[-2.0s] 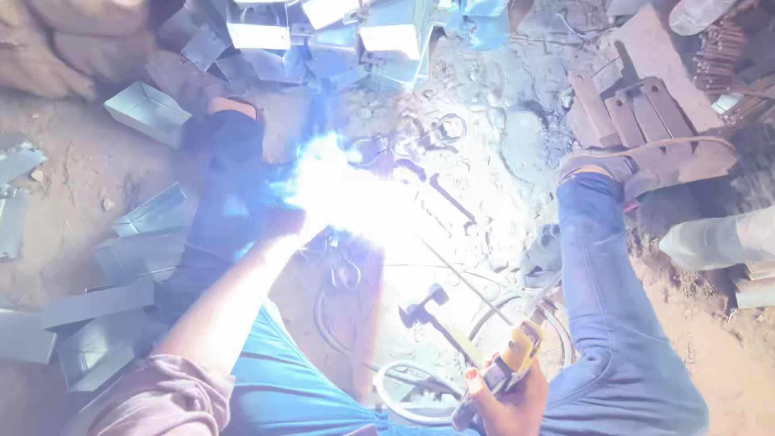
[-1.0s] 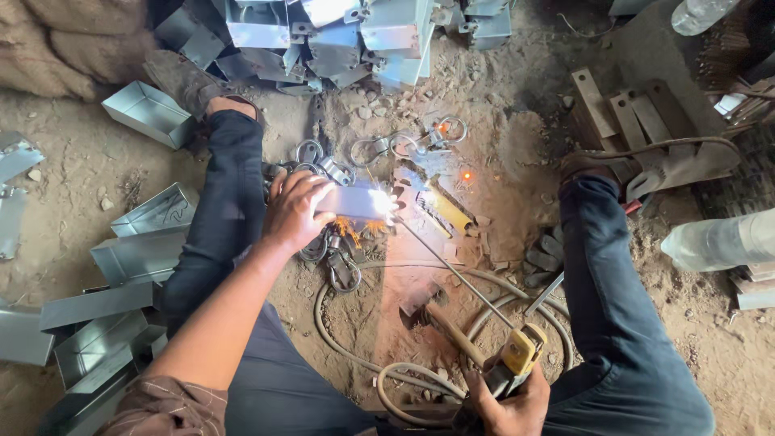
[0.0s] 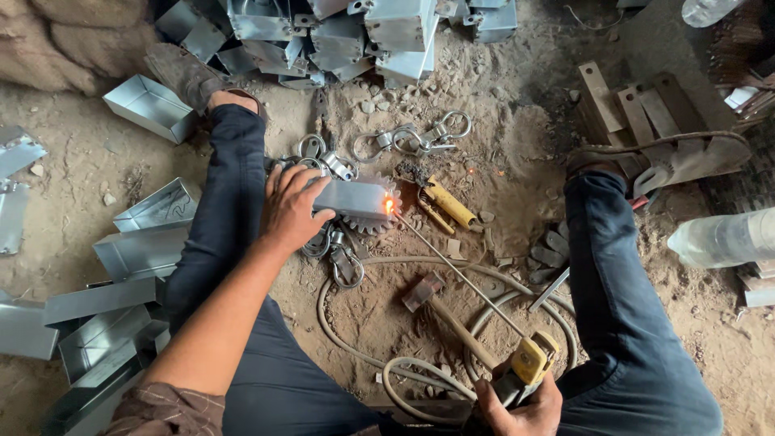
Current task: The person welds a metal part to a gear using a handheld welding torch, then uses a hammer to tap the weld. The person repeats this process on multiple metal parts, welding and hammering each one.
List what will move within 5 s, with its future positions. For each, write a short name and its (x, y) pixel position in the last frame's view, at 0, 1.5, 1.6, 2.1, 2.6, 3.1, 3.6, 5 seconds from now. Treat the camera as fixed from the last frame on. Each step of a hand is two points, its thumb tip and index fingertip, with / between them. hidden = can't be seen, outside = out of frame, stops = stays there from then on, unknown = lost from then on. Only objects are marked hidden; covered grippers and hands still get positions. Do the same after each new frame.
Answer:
yellow and black welding electrode holder: (524, 369) (523, 368) (523, 369) (521, 367) (537, 376) (524, 367) (525, 367) (515, 321)
left hand: (331, 215)/(327, 178) (331, 215)/(328, 182) (331, 214)/(328, 181) (331, 212)/(328, 181) (331, 215)/(329, 183) (331, 214)/(329, 181) (331, 213)/(329, 182) (338, 228)/(347, 205)
right hand: (481, 382)/(506, 366) (478, 382)/(504, 364) (479, 383)/(505, 365) (480, 384)/(503, 367) (493, 379)/(519, 366) (482, 382)/(507, 365) (482, 382)/(507, 365) (476, 322)/(498, 321)

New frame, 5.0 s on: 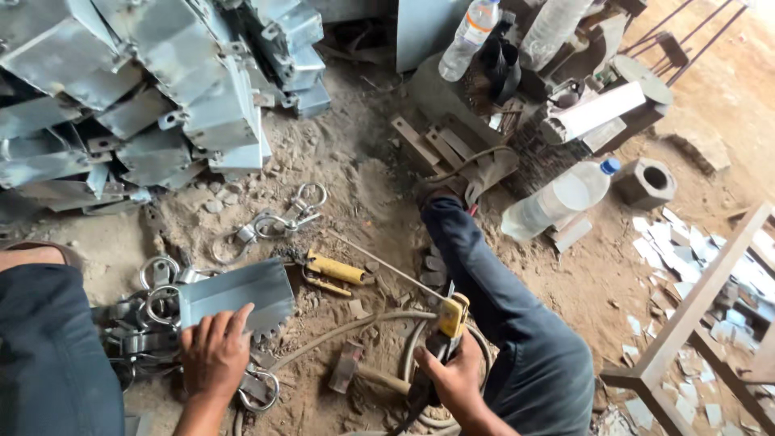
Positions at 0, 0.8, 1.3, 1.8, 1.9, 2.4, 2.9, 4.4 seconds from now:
yellow and black welding electrode holder: (446, 329) (463, 309) (458, 307) (458, 302) (464, 302) (457, 308) (452, 307) (451, 305)
rectangular sheet metal box: (236, 299) (223, 322) (223, 322) (223, 322) (223, 322) (249, 302) (258, 292) (247, 290)
left hand: (247, 332)/(247, 304) (156, 269)/(121, 252) (106, 256)/(82, 246) (195, 282)/(183, 272) (250, 296)/(242, 286) (222, 305)/(193, 294) (231, 312)/(206, 322) (233, 266)/(220, 253)
right hand: (417, 349)/(433, 337) (434, 333)/(450, 313) (431, 326)/(444, 313) (432, 325)/(445, 314) (435, 324)/(449, 314) (431, 329)/(446, 317) (427, 330)/(441, 315) (443, 310)/(437, 310)

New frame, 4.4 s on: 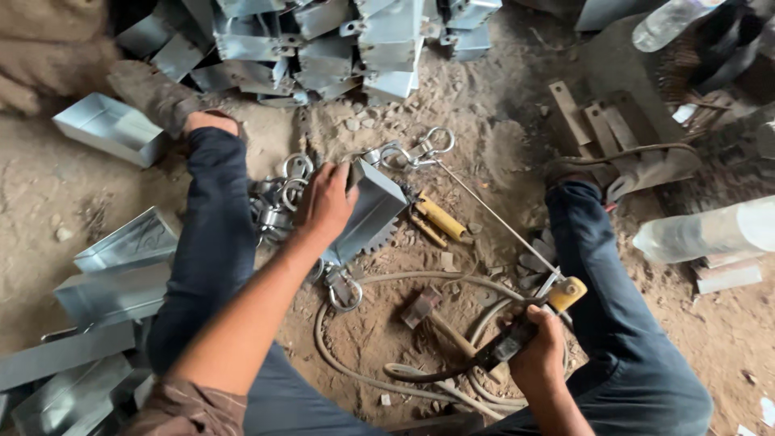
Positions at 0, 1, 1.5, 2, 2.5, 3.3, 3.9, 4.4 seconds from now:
yellow and black welding electrode holder: (545, 309) (492, 248) stops
wooden-handled hammer: (443, 328) (443, 328) (439, 322) (427, 318) (406, 251) (418, 228) (429, 247) (435, 255)
rectangular sheet metal box: (366, 208) (348, 212) (347, 216) (346, 216) (384, 208) (395, 197) (405, 215) (408, 220)
left hand: (353, 182)/(346, 166) (386, 188)/(372, 207) (390, 189)/(374, 210) (390, 183)/(378, 202) (403, 187)/(392, 196) (402, 160)/(395, 192) (416, 178)/(398, 199) (416, 200)/(408, 201)
right hand: (534, 310)/(526, 307) (492, 268)/(489, 265) (440, 332)/(447, 328) (431, 342)/(421, 340) (401, 280)/(407, 280) (408, 256)/(415, 263) (408, 266)/(413, 270) (401, 269)/(406, 267)

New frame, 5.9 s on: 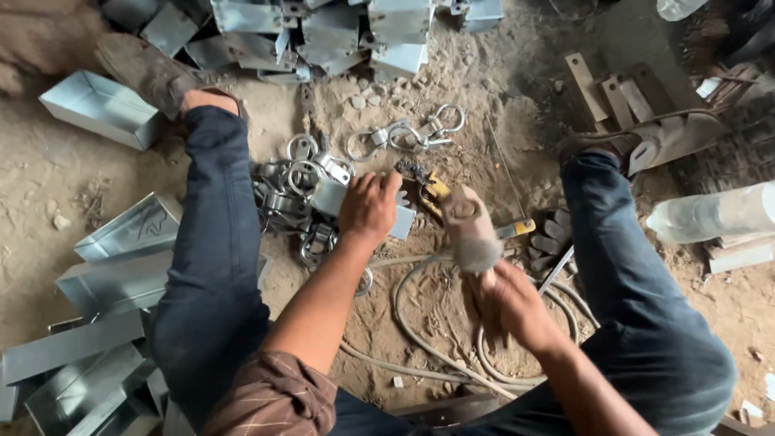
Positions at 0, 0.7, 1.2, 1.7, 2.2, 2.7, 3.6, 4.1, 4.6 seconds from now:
wooden-handled hammer: (480, 260) (438, 239) (448, 238) (471, 234) (511, 235) (425, 200) (402, 215) (470, 206) (470, 208)
rectangular sheet metal box: (362, 208) (361, 209) (359, 205) (363, 214) (411, 214) (414, 211) (413, 212) (408, 214) (395, 216)
left hand: (391, 187)/(393, 183) (394, 186)/(393, 181) (388, 184)/(393, 177) (380, 229)/(400, 196) (385, 201)/(383, 186) (386, 208)/(386, 192) (387, 215)/(383, 193) (386, 208)/(380, 196) (380, 204)/(376, 197)
right hand: (487, 274)/(475, 286) (443, 234)/(439, 261) (452, 239)/(445, 270) (470, 239)/(458, 265) (516, 238)/(495, 265) (432, 201)/(424, 225) (402, 215)/(415, 248) (468, 210)/(459, 226) (474, 211)/(462, 237)

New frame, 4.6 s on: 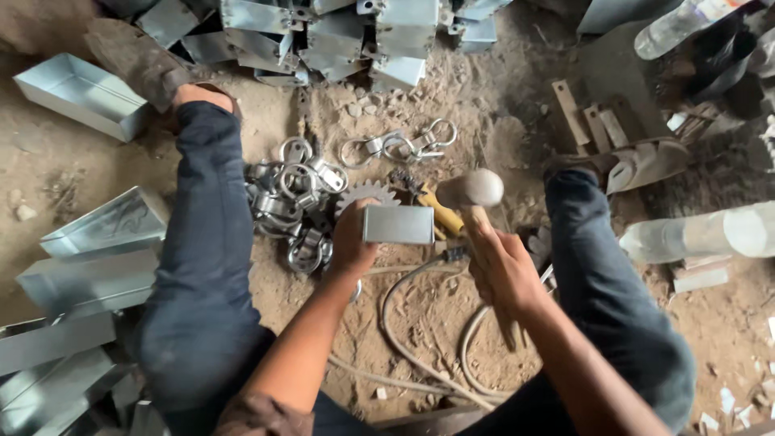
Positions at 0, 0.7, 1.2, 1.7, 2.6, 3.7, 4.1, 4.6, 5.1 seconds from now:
wooden-handled hammer: (480, 224) (508, 244) (454, 290) (394, 254) (381, 272) (408, 255) (384, 275) (405, 266) (421, 259)
rectangular sheet metal box: (398, 225) (395, 206) (378, 206) (373, 215) (377, 220) (393, 220) (363, 228) (375, 230) (390, 225)
left hand: (386, 213)/(380, 204) (376, 196)/(386, 181) (404, 196)/(388, 177) (396, 180)/(386, 198) (409, 185)/(392, 209) (414, 188)/(398, 194) (407, 177)/(392, 192) (415, 191)/(400, 195) (412, 199)/(402, 201)
right hand: (484, 228)/(468, 251) (508, 251)/(495, 273) (450, 314)/(448, 297) (388, 282)/(393, 270) (387, 296)/(391, 273) (403, 281)/(408, 271) (382, 290)/(388, 257) (399, 290)/(401, 276) (418, 286)/(418, 268)

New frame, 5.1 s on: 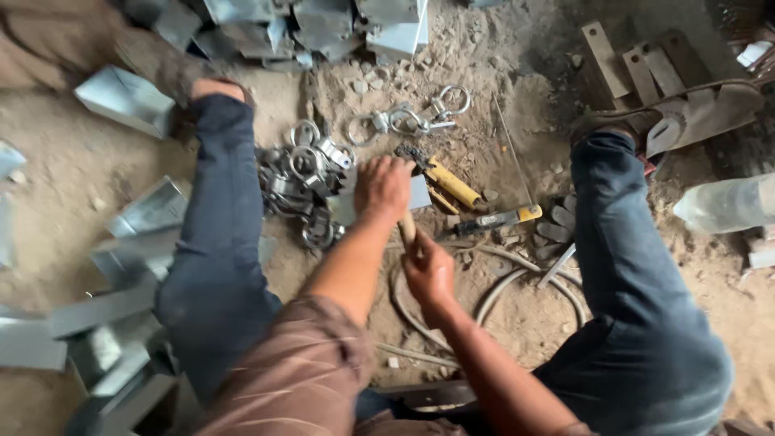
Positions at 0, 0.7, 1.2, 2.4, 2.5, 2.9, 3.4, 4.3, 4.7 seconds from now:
yellow and black welding electrode holder: (503, 219) (503, 219) (503, 219) (503, 219) (503, 219) (503, 219) (503, 219) (531, 216) (598, 249)
wooden-handled hammer: (408, 230) (452, 281) (421, 253) (389, 211) (384, 205) (419, 231) (435, 308) (460, 318) (460, 318)
rectangular sheet metal box: (383, 200) (361, 204) (342, 181) (343, 183) (340, 183) (346, 183) (344, 186) (367, 184) (365, 187)
left hand: (401, 172)/(394, 176) (410, 192)/(394, 182) (379, 165)/(379, 168) (377, 156)/(374, 156) (382, 156)/(373, 158) (378, 156)/(377, 157) (384, 159)/(376, 158) (366, 205)/(373, 168) (363, 207)/(368, 171)
right hand: (405, 257)/(406, 240) (446, 276)/(441, 296) (432, 283)/(423, 267) (415, 226)/(414, 232) (406, 222)/(419, 235) (435, 250)/(440, 265) (446, 320)/(443, 306) (508, 217)/(513, 220) (552, 272)/(616, 258)

